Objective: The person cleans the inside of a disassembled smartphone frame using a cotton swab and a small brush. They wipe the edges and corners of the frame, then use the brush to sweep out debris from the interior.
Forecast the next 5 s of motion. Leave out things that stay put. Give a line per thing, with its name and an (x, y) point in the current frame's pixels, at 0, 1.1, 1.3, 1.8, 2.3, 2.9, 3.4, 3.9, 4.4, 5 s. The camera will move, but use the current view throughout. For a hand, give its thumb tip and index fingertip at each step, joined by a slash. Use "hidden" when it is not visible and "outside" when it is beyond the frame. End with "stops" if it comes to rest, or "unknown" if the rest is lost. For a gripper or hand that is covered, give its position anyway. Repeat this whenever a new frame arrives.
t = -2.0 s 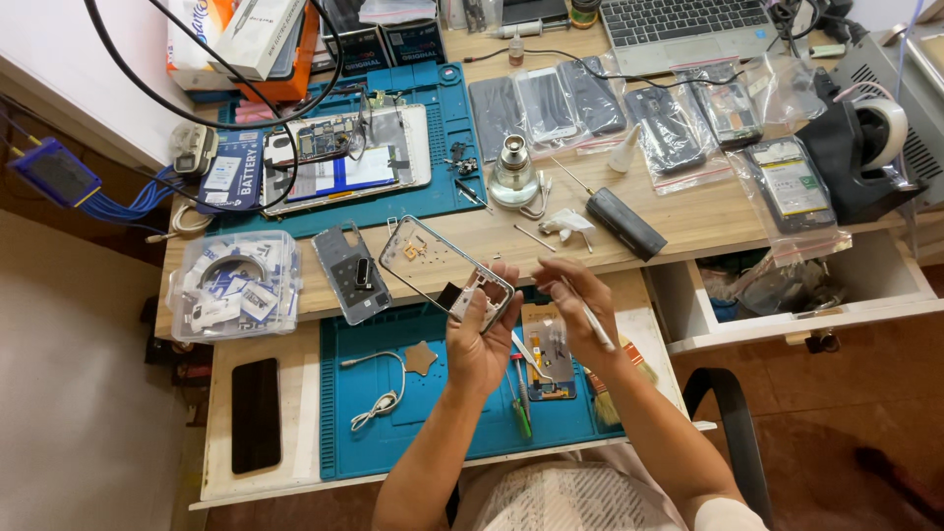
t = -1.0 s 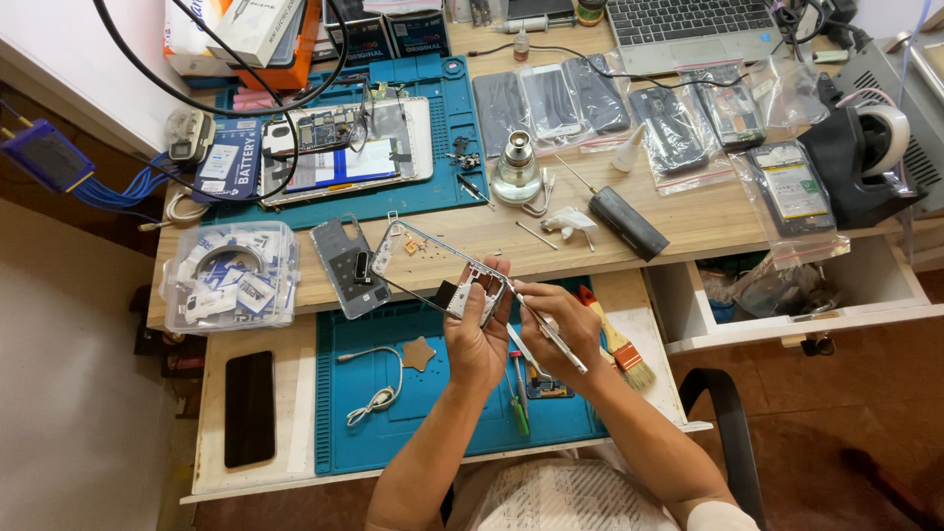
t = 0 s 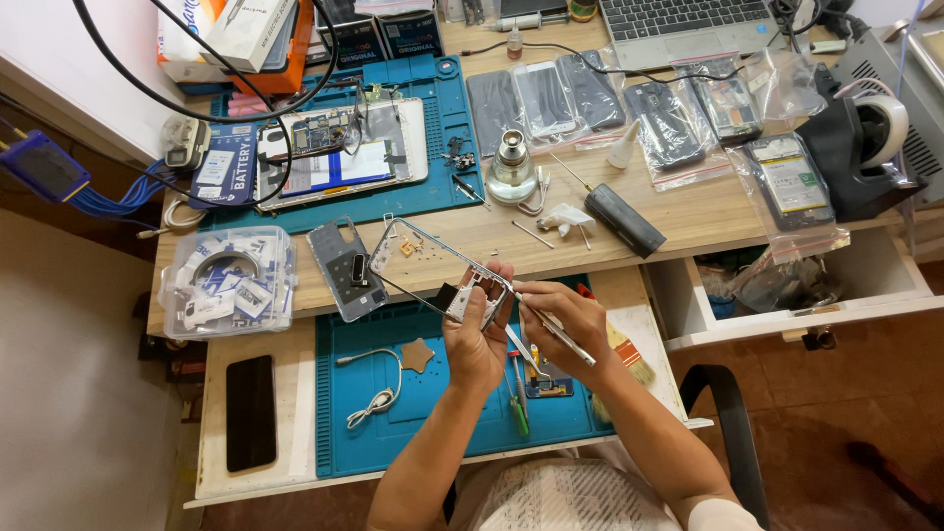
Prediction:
silver smartphone frame: (440, 274) (445, 271) (448, 270) (449, 269) (462, 270) (464, 269) (446, 268) (437, 265) (459, 266) (472, 266)
silver precision knife: (558, 330) (560, 330) (563, 329) (566, 331) (563, 327) (582, 330) (571, 335) (642, 270) (574, 231) (557, 287)
crumpled white tissue: (565, 218) (565, 218) (565, 218) (565, 218) (565, 218) (565, 218) (565, 218) (565, 218) (557, 218) (541, 271)
left hand: (481, 291)/(476, 262) (488, 294)/(485, 265) (490, 295)/(488, 267) (490, 295)/(490, 265) (505, 300)/(506, 273) (503, 297)/(505, 269) (486, 292)/(484, 263) (468, 289)/(462, 260) (433, 288)/(467, 254) (482, 292)/(485, 255)
right hand: (520, 308)/(519, 303) (519, 303)/(519, 300) (522, 303)/(525, 301) (523, 303)/(525, 301) (522, 299)/(523, 292) (539, 302)/(539, 304) (528, 314)/(532, 316) (615, 252)/(596, 234) (568, 230)/(555, 212) (534, 267)/(519, 263)

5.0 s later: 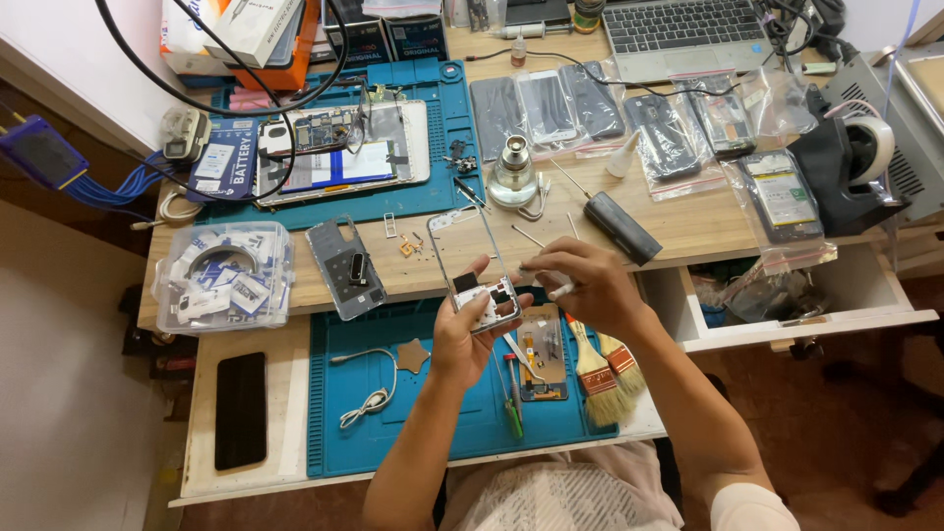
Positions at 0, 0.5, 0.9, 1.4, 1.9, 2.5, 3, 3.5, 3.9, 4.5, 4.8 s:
silver smartphone frame: (474, 268) (487, 279) (490, 277) (490, 279) (492, 279) (479, 274) (453, 266) (441, 275) stops
silver precision knife: (558, 292) (538, 294) (577, 287) (568, 263) (550, 284) (563, 341) (566, 307) (561, 316) (532, 319) (570, 294) (545, 292)
crumpled white tissue: (543, 276) (520, 273) (534, 275) (530, 251) (521, 275) (524, 333) (529, 296) (520, 284) (505, 287) (519, 288) (513, 284)
left hand: (483, 295)/(486, 259) (498, 308)/(506, 269) (497, 308)/(509, 270) (495, 309)/(510, 269) (496, 309)/(511, 270) (483, 304)/(492, 265) (474, 295)/(461, 253) (477, 295)/(463, 259) (453, 291)/(458, 261) (475, 293)/(464, 260) (450, 285)/(465, 255)
right hand: (536, 271)/(521, 267) (526, 264)/(516, 268) (534, 274)/(529, 271) (533, 247)/(527, 248) (524, 264)/(520, 263) (519, 323)/(516, 327) (536, 295)/(532, 289) (530, 284)/(524, 278) (513, 289)/(507, 283) (524, 289)/(519, 277) (519, 283)/(511, 273)

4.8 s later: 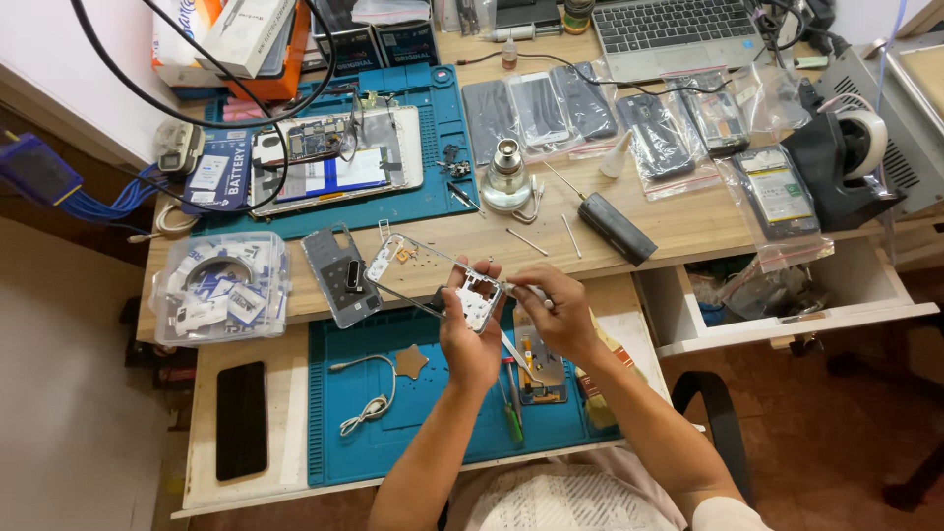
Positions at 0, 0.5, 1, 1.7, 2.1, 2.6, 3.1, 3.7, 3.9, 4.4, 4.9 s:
silver smartphone frame: (435, 283) (435, 288) (435, 291) (434, 290) (437, 291) (432, 290) (427, 292) (410, 295) (419, 297) (424, 314) (398, 312)
silver precision knife: (540, 295) (522, 326) (519, 341) (508, 364) (512, 360) (504, 376) (508, 385) (558, 330) (590, 320) (539, 350) (549, 341)
crumpled white tissue: (507, 288) (505, 296) hidden hidden hidden hidden hidden (495, 338) stops
left hand: (445, 291)/(460, 260) (462, 295)/(461, 266) (466, 298)/(465, 269) (465, 300)/(464, 270) (466, 300)/(465, 270) (460, 297)/(459, 268) (452, 297)/(454, 270) (432, 301)/(437, 269) (448, 302)/(448, 270) (460, 313)/(447, 282) (435, 309)/(428, 278)
right hand: (514, 287)/(506, 277) (508, 292)/(505, 289) (514, 301)/(502, 298) (509, 323)/(492, 314) (508, 317)/(492, 315) (501, 333)/(482, 329) (496, 344)/(476, 340) (542, 310)/(505, 301) (552, 292)/(532, 308) (509, 323)/(510, 311) (519, 318)/(521, 308)

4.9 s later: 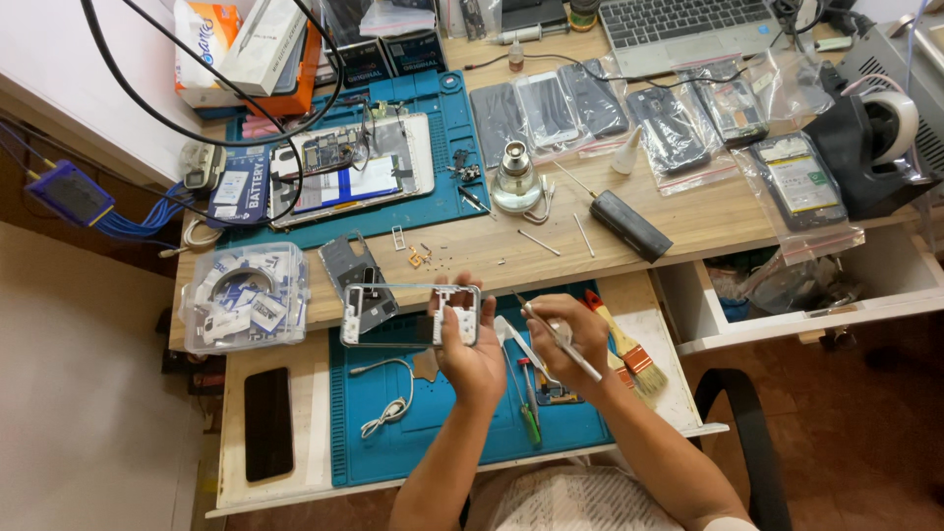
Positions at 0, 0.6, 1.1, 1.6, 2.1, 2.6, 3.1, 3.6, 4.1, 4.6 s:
silver smartphone frame: (411, 316) (408, 325) (426, 314) (425, 316) (425, 317) (410, 331) (436, 376) (441, 383) stops
silver precision knife: (561, 341) (531, 377) (537, 383) (542, 374) (543, 363) (594, 348) (582, 402) (576, 415) (571, 429) (565, 423)
crumpled white tissue: (501, 326) (501, 326) (487, 336) (489, 340) (493, 348) (496, 328) stops
left hand: (447, 311)/(440, 281) (446, 331)/(442, 302) (462, 325)/(458, 300) (459, 325)/(457, 299) (462, 327)/(460, 303) (443, 338)/(447, 309) (471, 367)/(456, 329) (474, 379)/(467, 331) stops
right hand: (529, 319)/(531, 308) (520, 368)/(512, 366) (526, 379)/(519, 374) (523, 368)/(523, 366) (525, 351)/(526, 353) (574, 338)/(556, 329) (531, 372)/(535, 362) (527, 386)/(533, 377) stops

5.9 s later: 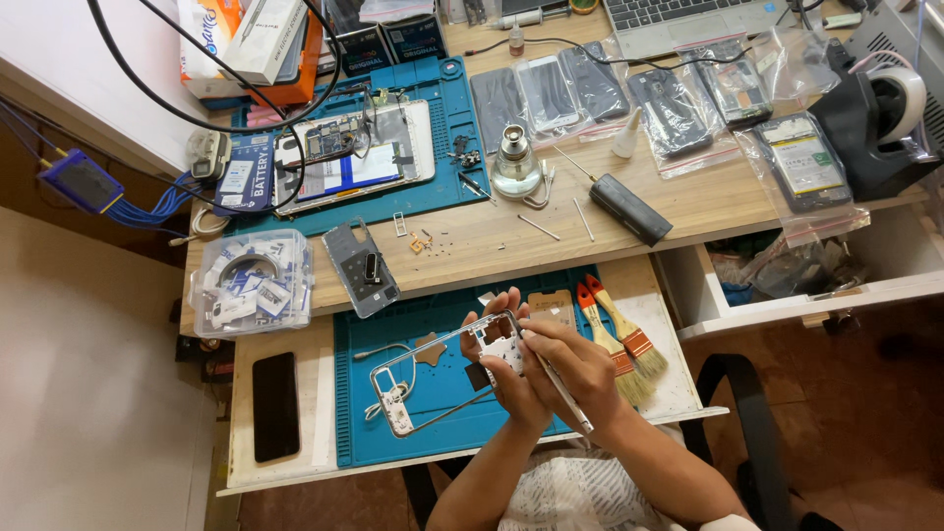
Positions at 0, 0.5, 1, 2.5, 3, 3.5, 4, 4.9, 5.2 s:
silver smartphone frame: (448, 372) (448, 367) (450, 362) (459, 332) (456, 350) (455, 350) (452, 343) (456, 333) (468, 309)
silver precision knife: (559, 385) (563, 378) (578, 378) (605, 348) (597, 371) (578, 376) (577, 381) (581, 365) (603, 346)
left hand: (488, 367)/(468, 319) (482, 364)/(469, 316) (481, 360)/(476, 315) (488, 339)/(497, 300) (491, 344)/(491, 304) (491, 343)/(486, 305) (485, 336)/(483, 299) (485, 332)/(491, 297) (488, 320)/(509, 294)
right hand: (522, 343)/(520, 342) (525, 338)/(522, 339) (532, 335)/(531, 339) (550, 329)/(552, 323) (546, 333)/(550, 337) (538, 333)/(535, 336) (534, 334)/(534, 337) (539, 323)/(534, 325) (548, 325)/(547, 323)

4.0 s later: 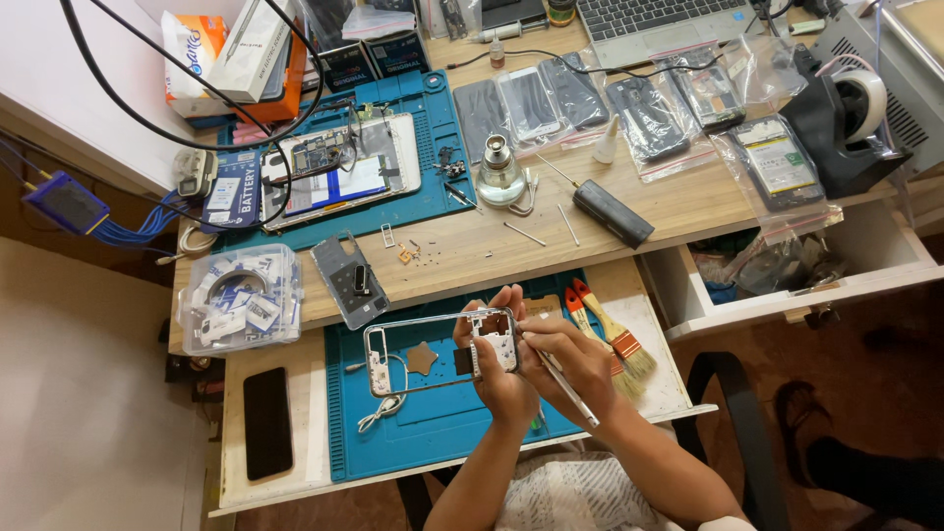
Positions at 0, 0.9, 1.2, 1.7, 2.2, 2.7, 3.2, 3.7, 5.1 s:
silver smartphone frame: (441, 351) (445, 341) (456, 317) (461, 316) (452, 318) (455, 316) (467, 323) (470, 319) (502, 311)
silver precision knife: (563, 383) (567, 367) (588, 348) (583, 352) (589, 358) (589, 356) (577, 351) (565, 338) (526, 361)
left hand: (473, 343)/(470, 307) (473, 338)/(479, 304) (476, 327)/(496, 301) (488, 328)/(508, 301) (482, 326)/(496, 296) (483, 326)/(498, 296) (504, 341)/(515, 316) (510, 341)/(512, 314) (481, 337)/(492, 335)
right hand: (521, 338)/(520, 342) (525, 328)/(520, 330) (534, 330)/(532, 327) (533, 332)/(529, 327) (538, 330)/(538, 330) (538, 333)/(536, 331) (520, 328)/(516, 320) (514, 322)/(515, 313) (513, 357)/(514, 354)

